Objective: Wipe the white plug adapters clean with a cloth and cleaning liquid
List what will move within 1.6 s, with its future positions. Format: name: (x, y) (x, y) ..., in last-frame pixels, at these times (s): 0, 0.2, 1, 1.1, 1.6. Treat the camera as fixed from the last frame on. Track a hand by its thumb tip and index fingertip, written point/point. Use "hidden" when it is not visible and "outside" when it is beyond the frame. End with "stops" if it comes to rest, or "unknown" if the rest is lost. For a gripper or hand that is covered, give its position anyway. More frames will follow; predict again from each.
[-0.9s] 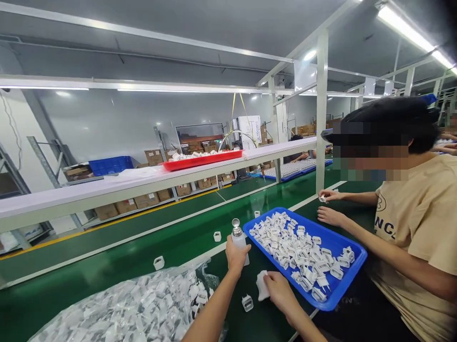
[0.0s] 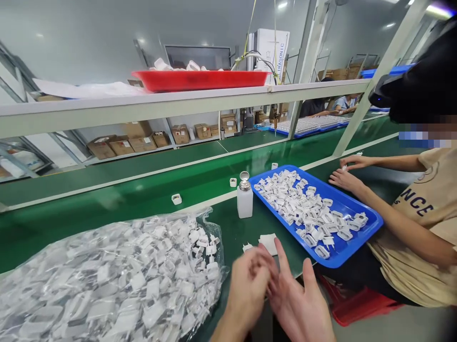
folded white cloth: (268, 244) (268, 244) (268, 244) (268, 244) (273, 253)
white plug adapter: (248, 248) (248, 248) (248, 248) (248, 248) (255, 262)
left hand: (271, 279)/(275, 276) (282, 286)/(296, 287) (246, 262)/(246, 246) (249, 259)/(247, 245) (253, 263)/(256, 248)
right hand: (307, 256)/(273, 239) (316, 252)/(281, 237) (292, 252)/(281, 246) (284, 248)/(283, 250) (279, 251)/(277, 254)

